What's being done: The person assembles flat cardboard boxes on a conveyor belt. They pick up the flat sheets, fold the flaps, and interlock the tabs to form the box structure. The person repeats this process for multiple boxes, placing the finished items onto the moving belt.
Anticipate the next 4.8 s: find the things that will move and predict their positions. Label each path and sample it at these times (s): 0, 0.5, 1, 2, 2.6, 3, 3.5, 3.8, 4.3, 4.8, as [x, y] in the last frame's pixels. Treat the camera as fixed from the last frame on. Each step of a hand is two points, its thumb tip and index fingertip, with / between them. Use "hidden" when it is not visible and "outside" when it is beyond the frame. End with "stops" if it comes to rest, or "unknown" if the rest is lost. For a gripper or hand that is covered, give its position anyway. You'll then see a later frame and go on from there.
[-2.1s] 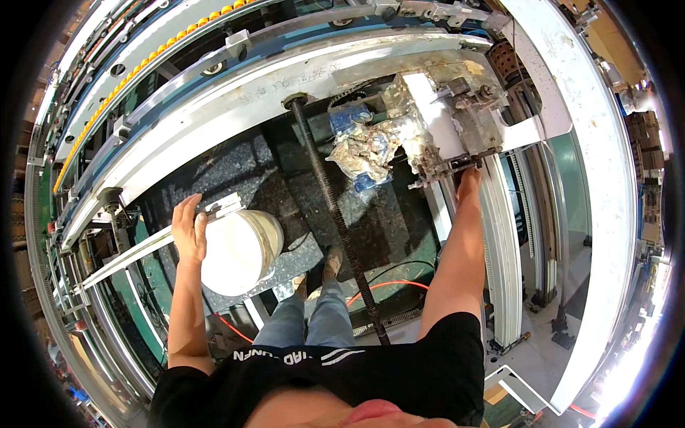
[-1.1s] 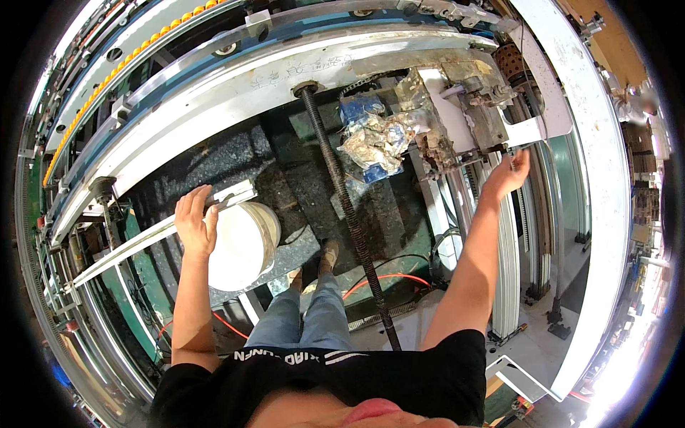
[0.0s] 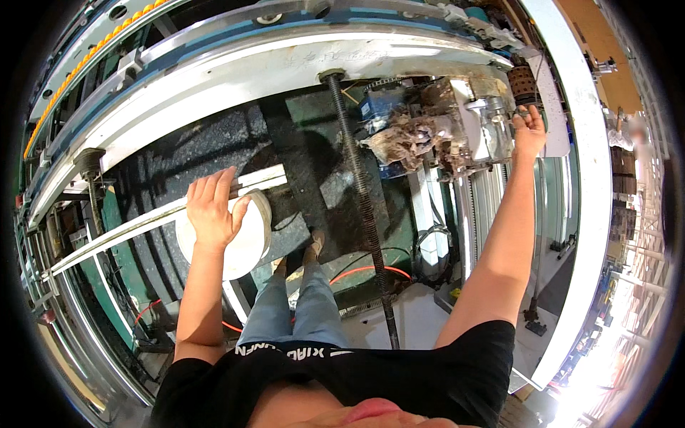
left hand: [249, 195]/[230, 169] [254, 200]/[233, 170] [260, 202]/[235, 170] [255, 196]/[234, 170] [237, 214]/[225, 183] [220, 341]/[215, 334] [249, 378]/[249, 378] [248, 370]/[249, 369] [274, 379]/[275, 379] [293, 389]/[293, 389]
right hand: [513, 114]/[528, 104] [519, 116]/[530, 108] [518, 116]/[532, 112] [512, 122]/[528, 116] [362, 290]/[379, 271] [445, 194]/[454, 173] [489, 125]/[487, 118] [499, 127]/[500, 126] [283, 258]/[281, 247] [223, 335]/[208, 331]

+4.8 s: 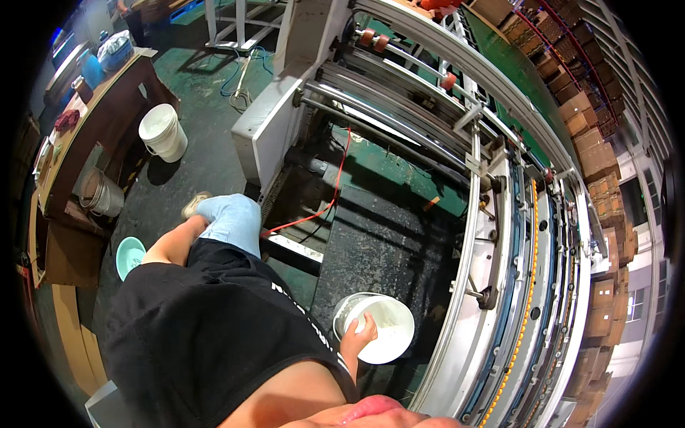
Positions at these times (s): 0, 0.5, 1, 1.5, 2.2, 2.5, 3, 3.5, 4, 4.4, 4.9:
left hand: [206, 237]/[205, 232] [222, 126]/[228, 116] [287, 140]/[298, 129] [277, 145]/[288, 137] [276, 146]/[282, 141] [276, 143]/[281, 139] [278, 140]/[281, 137] [277, 139]/[279, 137] [278, 136]/[278, 135] [282, 148]/[286, 146] [376, 342]/[389, 352]
right hand: [354, 322]/[365, 315] [251, 185]/[260, 177] [258, 257]/[268, 258] [268, 257]/[274, 256] [271, 251]/[281, 253] [266, 249]/[276, 250] [262, 245]/[273, 247] [255, 247]/[264, 248] [255, 249]/[263, 252] [258, 258]/[266, 260] [340, 377]/[347, 378]

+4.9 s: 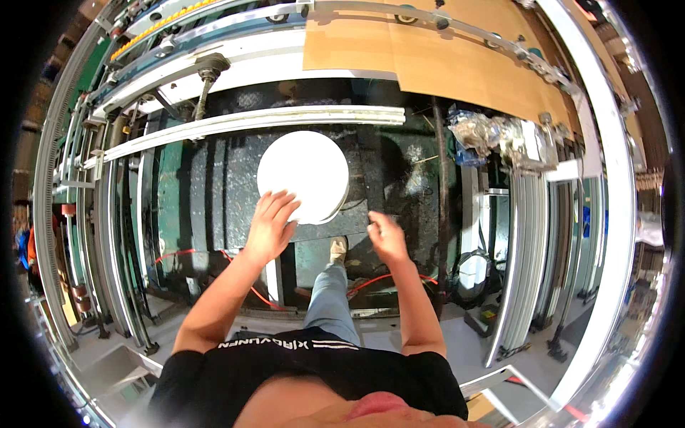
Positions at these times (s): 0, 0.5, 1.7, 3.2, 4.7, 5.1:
left hand: [292, 223]/[298, 202] [360, 103]/[367, 73] [173, 86]/[169, 88] [238, 352]/[237, 353] [326, 402]/[326, 400] [302, 423]/[305, 421]
right hand: [371, 228]/[372, 214] [445, 161]/[448, 149] [342, 48]/[357, 56] [519, 180]/[520, 181] [183, 349]/[178, 335] [179, 355]/[180, 342]

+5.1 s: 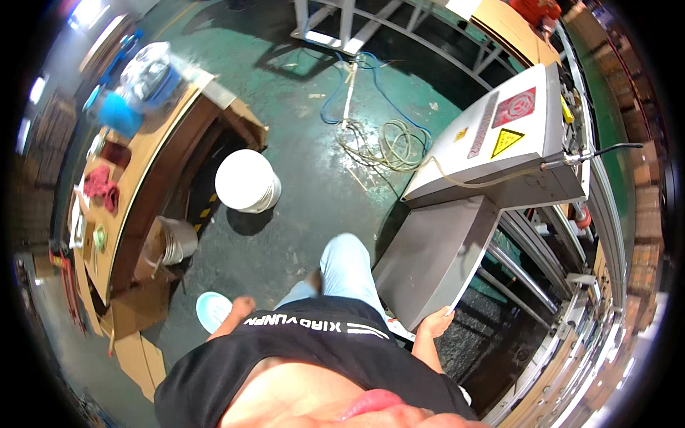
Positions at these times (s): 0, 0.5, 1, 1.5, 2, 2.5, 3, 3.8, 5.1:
printed brown cardboard box blank: [514, 32] [514, 32] [514, 32] [514, 32] [514, 32] [521, 55] stops
left hand: [254, 305]/[253, 304] [358, 125]/[360, 121] [385, 66]/[385, 66] [453, 31]/[456, 31] [516, 53]/[519, 48] [533, 74]/[535, 72] [539, 69]/[540, 71] [532, 73]/[535, 68] [531, 77]/[532, 72]
right hand: [448, 308]/[453, 311] [452, 295]/[457, 302] [459, 193]/[461, 202] [449, 115]/[452, 118] [552, 87]/[554, 89] [566, 99]/[564, 104] [568, 92]/[568, 101] [563, 92]/[563, 97] [561, 95]/[564, 100]

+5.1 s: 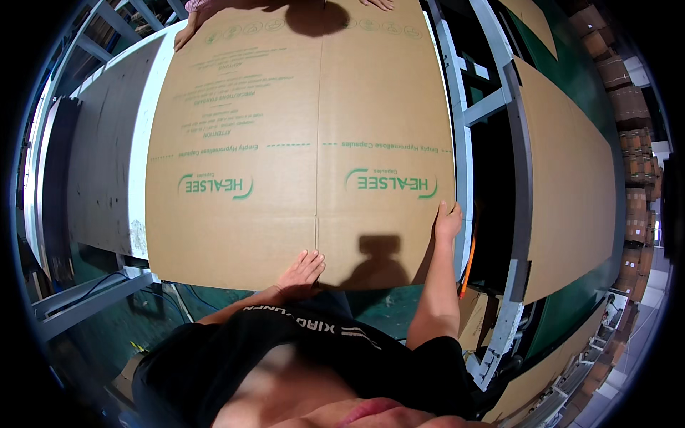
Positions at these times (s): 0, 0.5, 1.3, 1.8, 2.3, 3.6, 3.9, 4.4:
printed brown cardboard box blank: [303, 148] [333, 138] [333, 138] [333, 138] [333, 138] [333, 138] hidden hidden
printed brown cardboard box blank: hidden [568, 337] [568, 337] [550, 319] [576, 319] [521, 227] [392, 215] [324, 212]
left hand: [320, 291]/[322, 265] [309, 287]/[312, 263] [312, 262]/[326, 262] [321, 268]/[318, 249] [397, 290]/[402, 278] [394, 267]/[376, 247] [163, 252]/[169, 241] [303, 306]/[309, 291]
right hand: [442, 203]/[455, 202] [490, 215]/[504, 211] [523, 337]/[529, 334] [484, 407]/[483, 412] [521, 329]/[519, 322] [518, 294]/[514, 284] [390, 301]/[381, 290] [339, 296]/[331, 294]

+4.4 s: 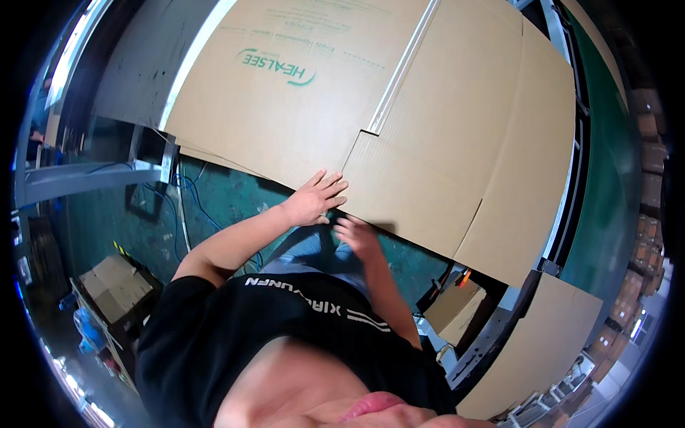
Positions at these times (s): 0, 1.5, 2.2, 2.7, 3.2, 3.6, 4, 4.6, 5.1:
printed brown cardboard box blank: [391, 118] [353, 113] [362, 112] [390, 90] [417, 97] stops
printed brown cardboard box blank: hidden hidden hidden [524, 378] [524, 378] [530, 352] [558, 339] [591, 318] [577, 251]
left hand: [327, 213]/[341, 197] [338, 197]/[340, 188] [344, 199]/[340, 177] [340, 191]/[353, 168] [323, 169]/[335, 146] [330, 173]/[328, 152] [380, 187]/[383, 168] [519, 274]/[513, 278] [531, 242]/[530, 232]
right hand: [360, 223]/[353, 220] [360, 198]/[350, 176] [343, 197]/[344, 183] [373, 257]/[378, 242] [444, 336]/[453, 335] [453, 409]/[450, 415] [477, 375]/[485, 373] unknown

